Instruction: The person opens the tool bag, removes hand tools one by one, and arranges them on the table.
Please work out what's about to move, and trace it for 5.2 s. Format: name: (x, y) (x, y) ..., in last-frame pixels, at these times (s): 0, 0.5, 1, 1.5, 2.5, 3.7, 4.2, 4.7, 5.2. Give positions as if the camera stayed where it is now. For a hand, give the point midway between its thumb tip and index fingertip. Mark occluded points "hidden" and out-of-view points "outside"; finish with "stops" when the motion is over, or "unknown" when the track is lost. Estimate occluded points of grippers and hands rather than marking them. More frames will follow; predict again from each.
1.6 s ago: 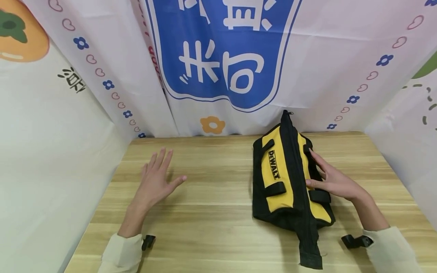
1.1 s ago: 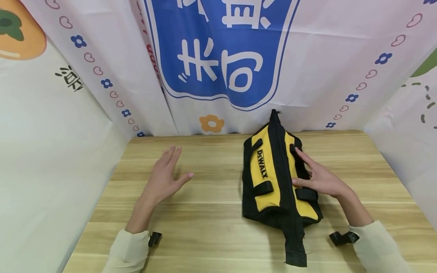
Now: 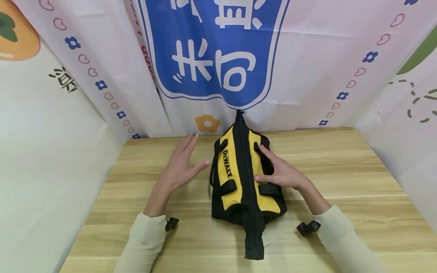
left hand: (198, 147) (215, 139) (220, 126) (219, 117) (226, 114) stops
right hand: (251, 160) (247, 160) (247, 138) (246, 124) (238, 114) (235, 113) (235, 115) (236, 118) (235, 124)

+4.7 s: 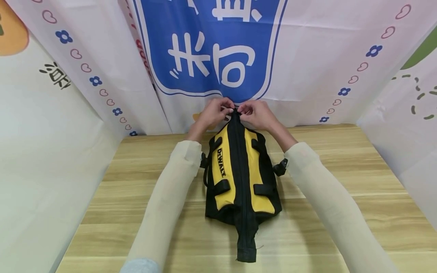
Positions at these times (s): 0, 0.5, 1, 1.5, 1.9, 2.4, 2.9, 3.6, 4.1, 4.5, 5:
left hand: (227, 110) (225, 109) (224, 109) (224, 109) (224, 109) (224, 109) (224, 108) (225, 129) (233, 143) (228, 146) (217, 151)
right hand: (234, 115) (234, 121) (237, 143) (243, 166) (247, 185) (249, 201) (248, 199) (245, 155) (238, 153) (243, 154) (250, 155)

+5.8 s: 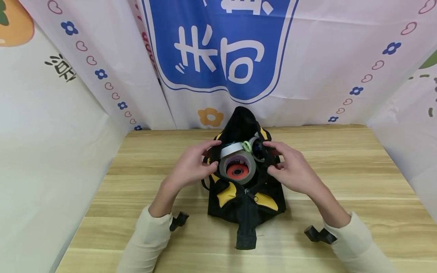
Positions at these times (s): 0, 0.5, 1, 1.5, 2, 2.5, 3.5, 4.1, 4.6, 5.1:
left hand: (214, 153) (199, 153) (190, 153) (193, 151) (200, 149) stops
right hand: (261, 155) (276, 155) (287, 152) (282, 153) (274, 153) (273, 150) (247, 133) (229, 136) (224, 143) (222, 149)

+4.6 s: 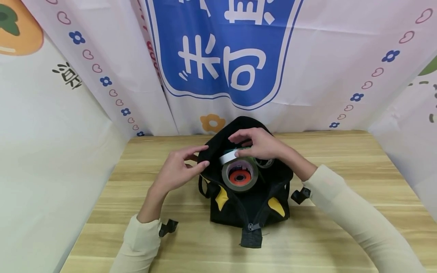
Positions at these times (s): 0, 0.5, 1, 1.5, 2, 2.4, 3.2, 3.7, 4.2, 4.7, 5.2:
white tape roll with yellow core: (231, 157) (232, 156) (233, 149) (245, 137) (274, 125) (295, 126) (327, 132) (331, 139) (328, 142) stops
right hand: (227, 148) (225, 154) (229, 154) (244, 146) (272, 135) (292, 134) (321, 139) (326, 144) (321, 147) (319, 146) (299, 135)

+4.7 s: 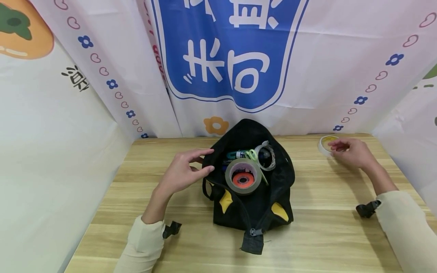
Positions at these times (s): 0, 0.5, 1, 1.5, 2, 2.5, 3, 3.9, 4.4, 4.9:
wide clear packing tape roll: (243, 176) (243, 176) (243, 176) (243, 176) (243, 176) (243, 176) (243, 177) (252, 150) (275, 135) (294, 132)
right hand: (323, 149) (303, 137) (278, 134) (250, 142) (233, 153) (230, 162) (230, 163) (252, 132) (279, 120) (298, 119)

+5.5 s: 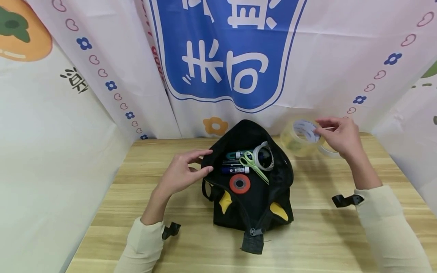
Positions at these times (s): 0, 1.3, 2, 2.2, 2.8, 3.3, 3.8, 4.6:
wide clear packing tape roll: (302, 137) (304, 151) stops
right hand: (308, 126) (309, 142) (300, 133) (290, 131) (258, 134) (238, 145) (227, 168) (229, 183)

